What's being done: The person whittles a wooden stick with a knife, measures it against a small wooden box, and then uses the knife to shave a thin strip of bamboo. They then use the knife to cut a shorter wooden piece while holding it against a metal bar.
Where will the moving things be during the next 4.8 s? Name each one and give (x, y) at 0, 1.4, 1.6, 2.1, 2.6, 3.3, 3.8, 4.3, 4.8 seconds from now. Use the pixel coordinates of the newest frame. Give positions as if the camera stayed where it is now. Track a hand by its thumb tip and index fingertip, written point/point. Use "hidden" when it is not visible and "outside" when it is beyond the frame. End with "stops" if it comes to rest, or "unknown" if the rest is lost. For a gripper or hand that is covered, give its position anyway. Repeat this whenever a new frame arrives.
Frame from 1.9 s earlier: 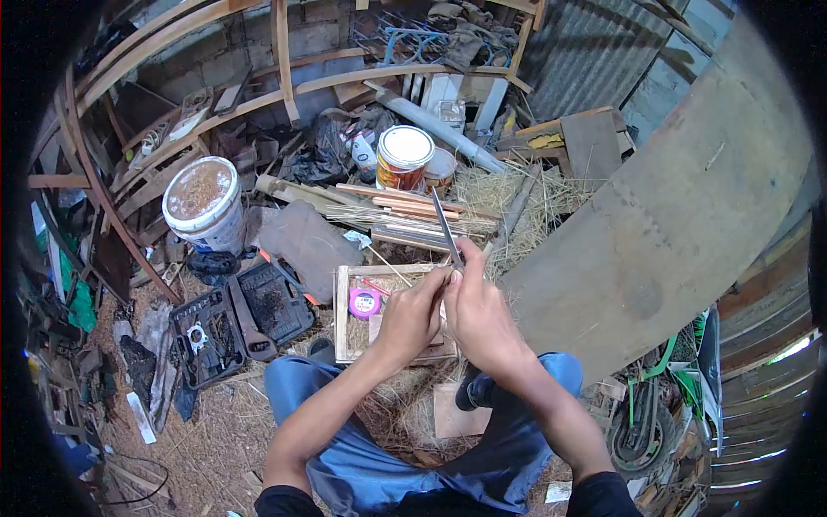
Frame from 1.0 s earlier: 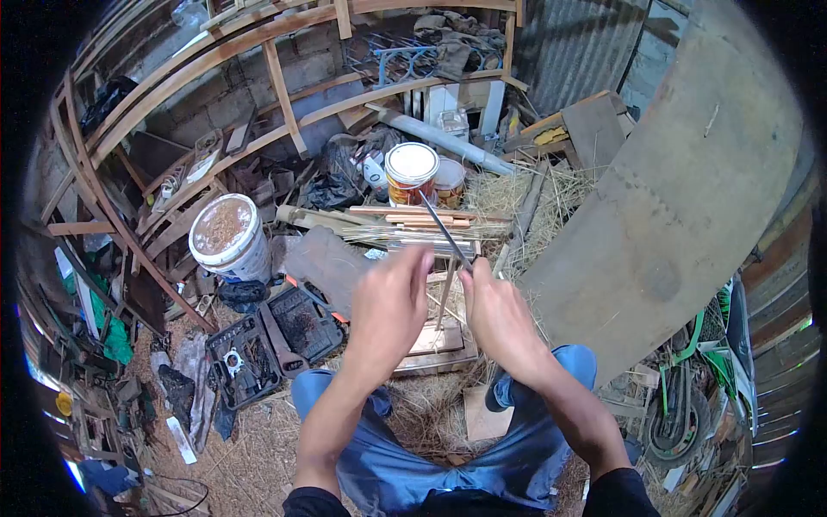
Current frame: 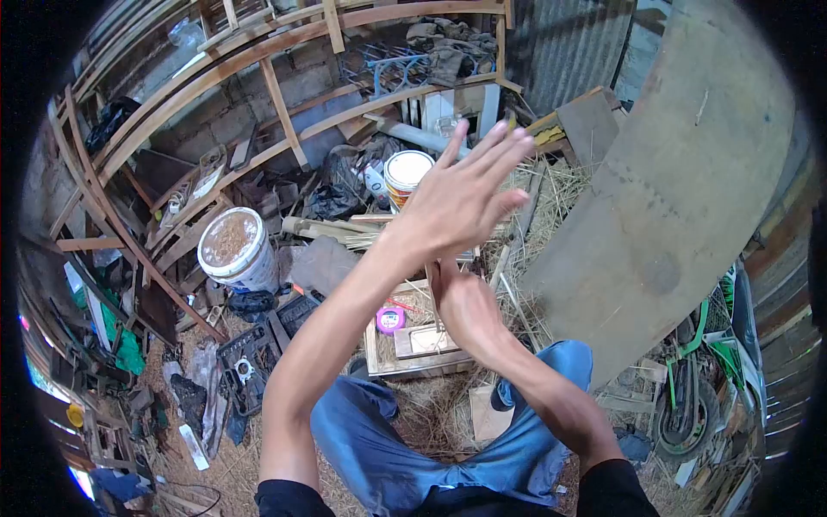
black-handled knife: hidden hidden (388, 230) (386, 216) (442, 205) (466, 173) (464, 178) (420, 239) (413, 241)
thin bamboo strip: (434, 300) hidden (418, 302) (421, 291) (445, 304) (457, 257) (455, 262) (424, 306) (426, 300)
long flat grey-green bar: (517, 308) (517, 308) (517, 308) (517, 308) (516, 303) (515, 300) (523, 255) (471, 225) (430, 242)
left hand: (522, 188)/(523, 134) (403, 234)/(392, 227) (399, 231)/(392, 225) (393, 231)/(388, 221) (443, 220)/(436, 215) (466, 187)/(461, 186) (460, 200)/(457, 192) (414, 260)/(410, 244) (405, 268)/(408, 243)
right hand: (443, 278)/(448, 268) (415, 283)/(411, 259) (411, 277)/(404, 260) (432, 307)/(431, 286) (476, 301)/(471, 284) (513, 310)/(516, 307) (525, 266)/(528, 261) (452, 244)/(451, 237) (414, 278)/(414, 269)

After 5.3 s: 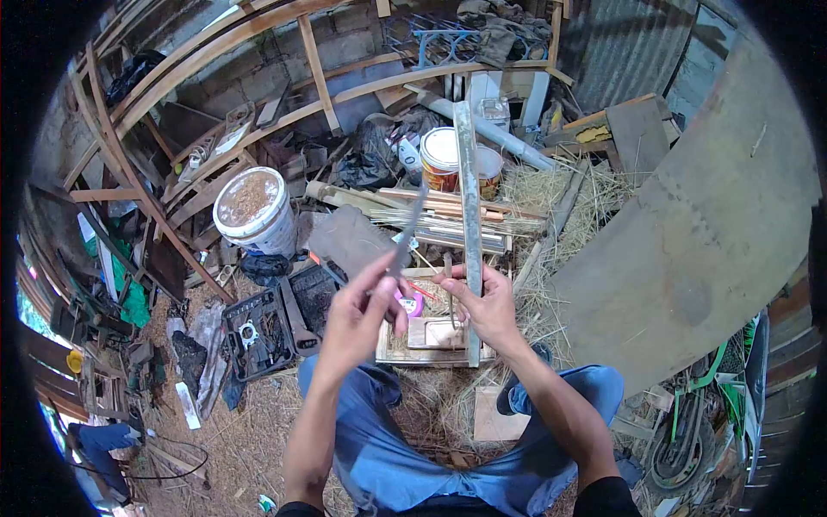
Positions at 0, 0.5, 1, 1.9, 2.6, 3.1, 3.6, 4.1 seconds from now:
black-handled knife: (404, 243) (433, 257) (437, 263) (434, 262) (435, 253) (440, 255) (438, 255) (430, 238)
long flat grey-green bar: (473, 235) (435, 221) (432, 215) (443, 219) (458, 236) (464, 235) (459, 232) (543, 237)
left hand: (392, 278)/(397, 251) (417, 291)/(423, 278) (420, 294)/(425, 275) (413, 296)/(414, 282) (419, 284)/(416, 283) (425, 293)/(427, 281) (422, 291)/(425, 279) (413, 261)/(405, 259)
right hand: (447, 278)/(446, 272) (439, 289)/(439, 280) (439, 287)/(440, 278) (439, 289)/(443, 280) (448, 274)/(449, 268) (448, 278)/(448, 272) (442, 278)/(445, 271) (521, 244)/(521, 225)

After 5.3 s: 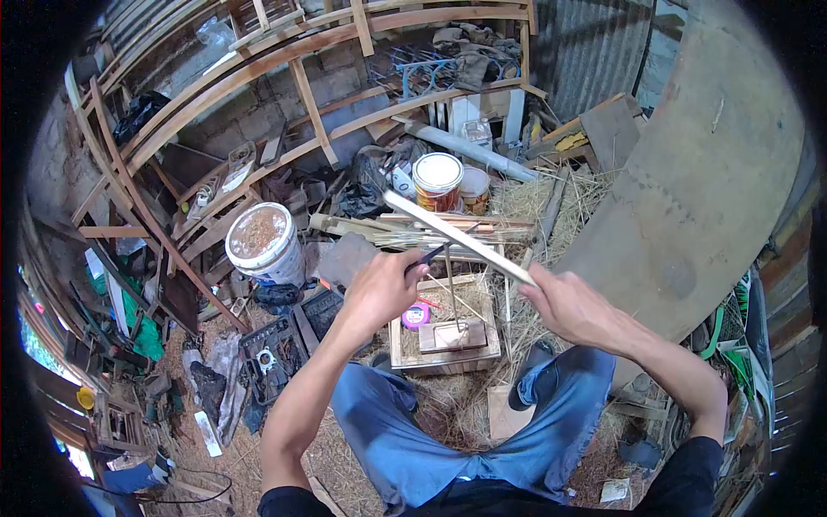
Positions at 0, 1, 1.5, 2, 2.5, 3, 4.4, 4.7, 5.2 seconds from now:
black-handled knife: (435, 252) (451, 257) (453, 251) (457, 256) (451, 269) (457, 275) (457, 303) (452, 306) (452, 308)
long flat grey-green bar: (498, 261) (562, 186) (570, 189) (546, 219) (489, 278) (493, 274) (488, 259) (472, 297) (485, 275)
left hand: (424, 266)/(419, 258) (434, 275)/(431, 269) (434, 267)/(429, 264) (441, 270)/(437, 265) (440, 274)/(437, 269) (449, 283)/(446, 280) (448, 310)/(446, 308) (445, 311)/(444, 308) (443, 314)/(441, 314)
right hand: (526, 288)/(539, 282) (551, 246)/(558, 230) (551, 249)/(546, 242) (544, 275)/(555, 263) (522, 294)/(528, 286) (505, 298)/(510, 298) (489, 293)/(496, 295) (483, 318)/(487, 316) (482, 312)/(489, 309)

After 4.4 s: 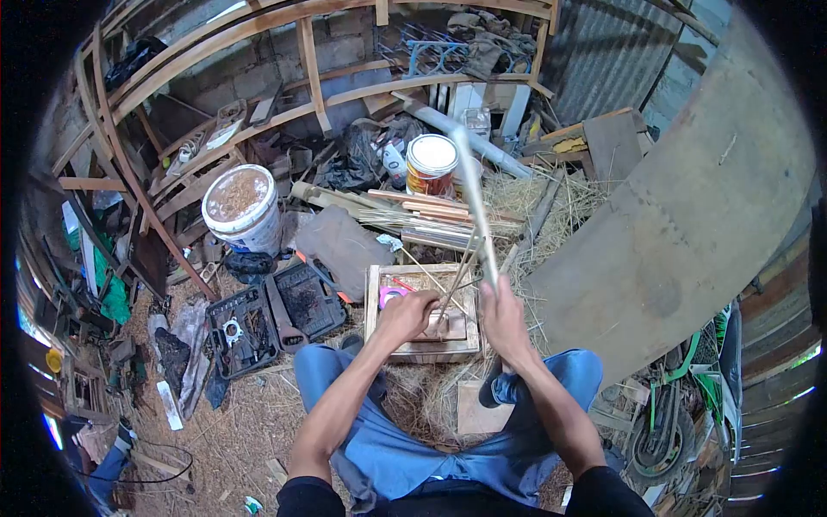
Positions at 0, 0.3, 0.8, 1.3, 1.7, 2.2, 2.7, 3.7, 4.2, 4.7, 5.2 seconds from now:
black-handled knife: (446, 293) (439, 296) (438, 298) (441, 308) (438, 315) (436, 322) (457, 316) (454, 318) (450, 321) (429, 305) (422, 286)
thin bamboo strip: (455, 284) (446, 278) (443, 272) (452, 279) (448, 279) (443, 284) (468, 288) (463, 275) (427, 405) stops
long flat grey-green bar: (488, 252) (462, 289) (480, 268) (501, 271) (494, 283) (453, 319) (472, 314) (492, 296) (471, 314) (504, 323) (490, 332)
left hand: (436, 300)/(433, 298) (431, 301)/(430, 297) (428, 303)/(425, 302) (434, 309)/(430, 307) (431, 315)/(429, 314) (430, 320)/(427, 320) (448, 316)/(445, 317) (445, 321)/(443, 320) (440, 327)/(434, 319) (429, 312)/(425, 312) (422, 303)/(420, 304)
right hand: (486, 288)/(492, 291) (472, 312)/(476, 311) (473, 307)/(479, 304) (474, 313)/(480, 313) (469, 322)/(475, 321) (460, 339)/(466, 337) (479, 335)/(485, 334) (483, 332)/(488, 331) (473, 336)/(479, 336) (499, 327)/(507, 324) (491, 335)/(495, 332)

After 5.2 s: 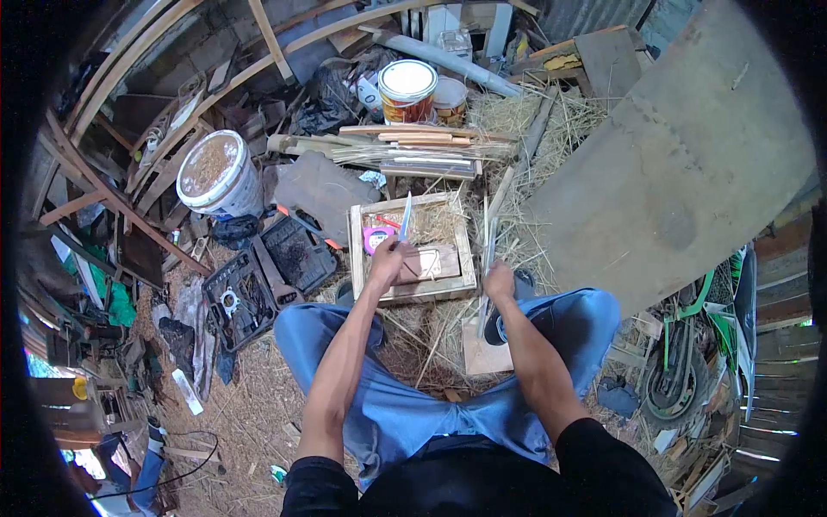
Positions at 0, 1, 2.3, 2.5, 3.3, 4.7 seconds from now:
black-handled knife: (404, 222) (421, 338) (415, 330) (419, 284) (425, 198) (491, 107)
thin bamboo strip: (430, 355) (430, 355) (419, 378) (387, 303) (427, 228) (433, 177)
thin bamboo strip: (406, 330) (410, 321) (379, 325) (384, 309) (398, 256) (392, 215)
left hand: (407, 242)/(406, 242) (400, 325)/(394, 323) (390, 301)/(398, 315) (349, 243)/(366, 256) (396, 207)/(390, 204) (432, 241)/(447, 240)
right hand: (490, 268)/(493, 265) (420, 338)/(428, 337) (417, 343)/(421, 330) (417, 299)/(421, 289) (423, 216)/(426, 214) (462, 148)/(465, 152)

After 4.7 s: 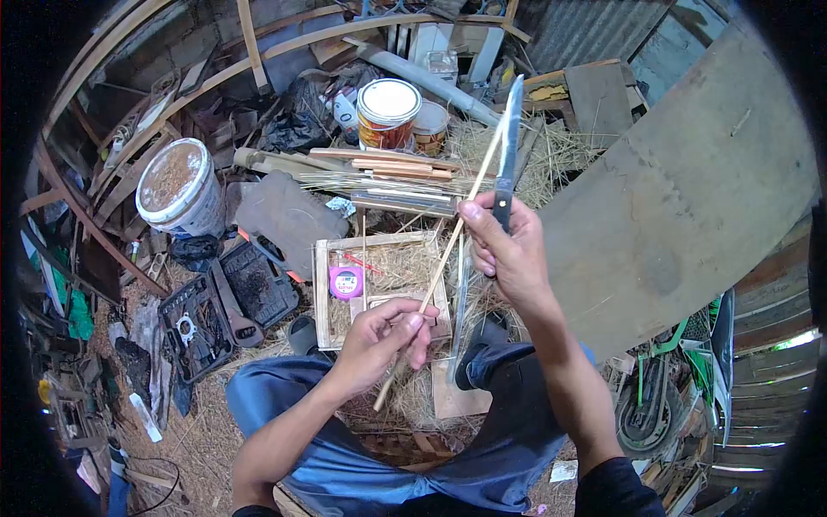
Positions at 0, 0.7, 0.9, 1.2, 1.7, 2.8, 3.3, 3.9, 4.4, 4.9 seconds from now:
black-handled knife: (508, 155) (516, 156) (518, 156) (517, 157) (389, 292) (411, 252) (390, 279) (524, 199) (385, 290) (490, 183)
thin bamboo strip: (442, 264) (436, 275) (439, 278) (442, 279) (412, 249) (397, 263) (415, 271) (395, 286) (414, 282) (432, 319)
left hand: (418, 315)/(436, 311) (409, 319)/(430, 308) (409, 319)/(437, 318) (415, 319)/(444, 321) (397, 293)/(414, 295) (387, 291)/(403, 300) (402, 296)/(412, 307) (388, 302)/(405, 308) (398, 302)/(412, 311) (425, 313)/(433, 327)
right hand: (467, 205)/(468, 208) (473, 200)/(473, 214) (471, 203)/(479, 222) (466, 208)/(478, 223) (420, 276)/(436, 274) (448, 245)/(454, 242) (437, 256)/(439, 257) (538, 203)/(540, 201) (427, 268)/(433, 271) (518, 201)/(523, 202)

